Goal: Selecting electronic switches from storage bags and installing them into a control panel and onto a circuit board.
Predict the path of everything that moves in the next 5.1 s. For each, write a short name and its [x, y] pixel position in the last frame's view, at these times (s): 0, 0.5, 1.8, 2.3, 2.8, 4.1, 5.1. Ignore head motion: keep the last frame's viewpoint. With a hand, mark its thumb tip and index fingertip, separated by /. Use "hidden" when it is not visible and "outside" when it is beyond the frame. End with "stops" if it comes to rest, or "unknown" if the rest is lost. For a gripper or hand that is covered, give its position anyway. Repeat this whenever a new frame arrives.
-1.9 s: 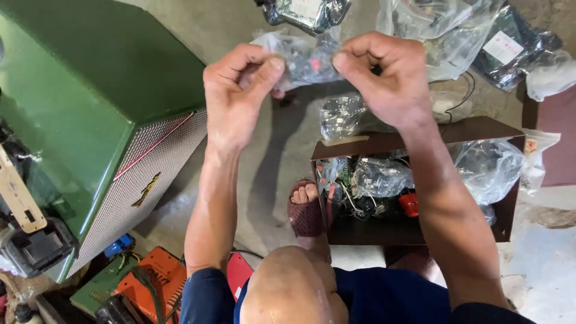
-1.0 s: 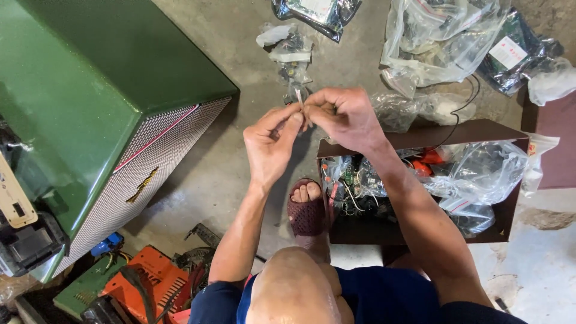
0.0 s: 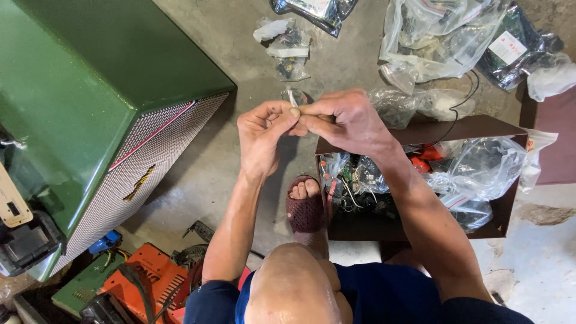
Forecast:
small clear bag of switches: [296, 101] [297, 104] [295, 112] [294, 109] [296, 107] [296, 110] [304, 116]
left hand: [297, 112]/[295, 110] [300, 121]/[298, 117] [289, 128]/[288, 123] [297, 127]/[295, 118] [294, 124]/[294, 121] [293, 130]/[292, 126] [306, 136]/[301, 122]
right hand: [301, 117]/[296, 117] [307, 120]/[303, 127] [293, 135]/[297, 128] [300, 125]/[296, 128] [300, 125]/[295, 125] [305, 124]/[309, 136] [307, 125]/[301, 128]

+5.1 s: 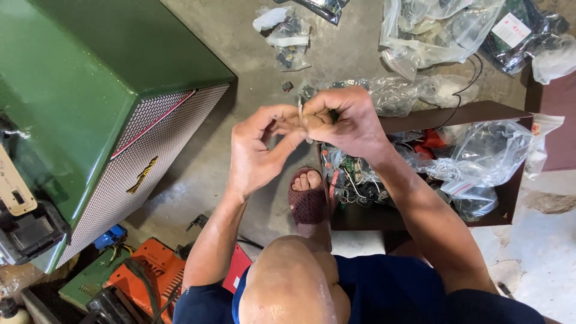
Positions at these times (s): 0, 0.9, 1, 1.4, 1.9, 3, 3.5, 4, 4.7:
small clear bag of switches: [304, 110] [306, 107] [307, 102] [303, 110] [298, 106] [293, 99] [299, 100] [308, 100] [320, 85]
left hand: [306, 130]/[301, 116] [310, 126]/[304, 120] [306, 125]/[303, 121] [298, 121]/[299, 126] [296, 124]/[294, 121] [290, 119]/[289, 114] [293, 125]/[295, 122] [298, 121]/[299, 126] [297, 98]/[298, 103]
right hand: [308, 120]/[301, 122] [313, 116]/[309, 123] [312, 116]/[309, 127] [309, 119]/[307, 124] [300, 114]/[298, 113] [304, 122]/[302, 113] [305, 120]/[302, 121] [303, 121]/[302, 121] [366, 90]/[359, 91]

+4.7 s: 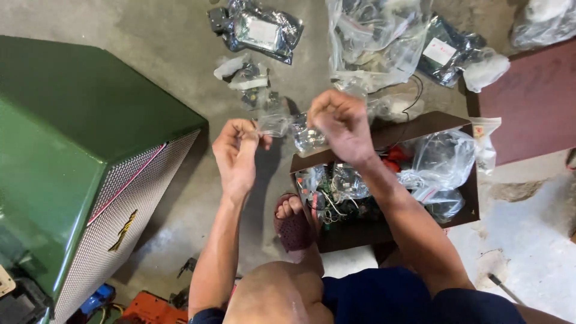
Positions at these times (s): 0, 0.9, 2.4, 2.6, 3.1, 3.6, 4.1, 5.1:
small clear bag of switches: [273, 119] [270, 112] [254, 134] [249, 139] [244, 159] [240, 173] [252, 175] [246, 160]
small black switch: hidden hidden [270, 134] [269, 143] [270, 149] [274, 151] [279, 155] hidden
black switch with terminals: hidden hidden hidden [291, 139] [305, 144] [283, 151] [297, 153] hidden
left hand: [254, 133]/[255, 138] [276, 115]/[265, 109] [260, 132]/[261, 129] [251, 138]/[251, 132] [257, 168]/[241, 141] [257, 167]/[249, 152] [265, 168]/[264, 154] [254, 180]/[233, 153]
right hand: [316, 116]/[310, 119] [292, 109]/[278, 105] [272, 143]/[267, 130] [267, 153]/[267, 138] [276, 159]/[268, 149] [320, 84]/[236, 112] [315, 88]/[238, 119] [271, 161]/[261, 141]

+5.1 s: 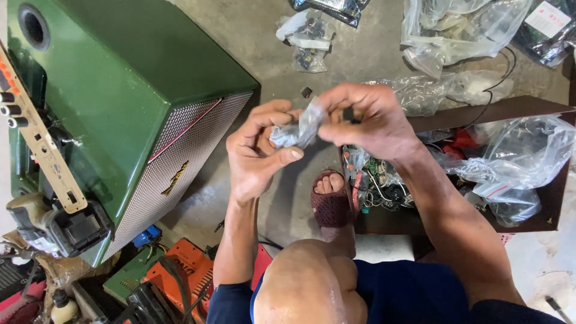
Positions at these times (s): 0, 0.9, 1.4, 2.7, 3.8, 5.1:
small clear bag of switches: [299, 129] [302, 122] [303, 126] [294, 121] [275, 144] [279, 158]
black switch with red button: hidden hidden [307, 125] [286, 128] hidden hidden
left hand: [304, 150]/[287, 120] [286, 133]/[283, 99] [296, 133]/[300, 123] [282, 134]/[280, 126] [272, 160]/[262, 148] [273, 144]/[264, 137]
right hand: [323, 134]/[316, 111] [327, 131]/[327, 68] [325, 109]/[315, 112] [317, 115]/[313, 114] [318, 104]/[319, 93] [281, 132]/[276, 125]

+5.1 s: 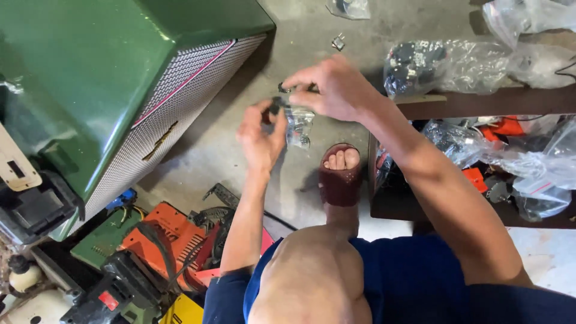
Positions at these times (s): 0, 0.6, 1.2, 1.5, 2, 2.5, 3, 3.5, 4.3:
small clear bag of switches: [298, 127] [298, 127] [298, 127] [298, 127] [298, 127] [295, 123] [288, 124] [269, 126] [264, 129]
black switch with red button: hidden hidden [329, 48] [313, 62] [310, 45] hidden hidden hidden [275, 119]
black rocker switch: [274, 108] [271, 118] [304, 75] [301, 71] [299, 60] [318, 62] stops
left hand: [280, 112]/[271, 102] [286, 120]/[273, 104] [314, 86]/[301, 67] [310, 82]/[299, 60] [302, 75]/[295, 52] [294, 136]/[282, 130] [285, 131]/[278, 135] [269, 127]/[264, 119] [262, 129]/[241, 115]
right hand: [295, 98]/[289, 89] [295, 107]/[285, 92] [342, 52]/[329, 42] [325, 76]/[308, 51] [324, 61]/[310, 41] [322, 41]/[326, 49] [300, 118]/[288, 109] [290, 117]/[279, 116] [283, 126]/[274, 113]

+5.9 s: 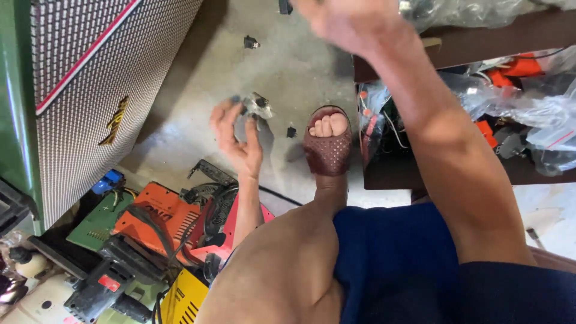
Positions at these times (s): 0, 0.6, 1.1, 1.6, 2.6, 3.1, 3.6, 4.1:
small clear bag of switches: [257, 106] [257, 106] [257, 106] [257, 125] [247, 107] [249, 104] [244, 108] [240, 112]
black switch with red button: hidden hidden outside [317, 14] [268, 92] [265, 95] [269, 98] [263, 100]
small black switch: [291, 132] [276, 130] [269, 109] [286, 89] hidden hidden hidden hidden
left hand: [253, 122]/[246, 107] [282, 139]/[273, 123] [274, 114]/[257, 97] [271, 124]/[252, 112] [261, 114]/[251, 106] [262, 113]/[244, 114] [255, 111]/[241, 106] [253, 117]/[232, 123]

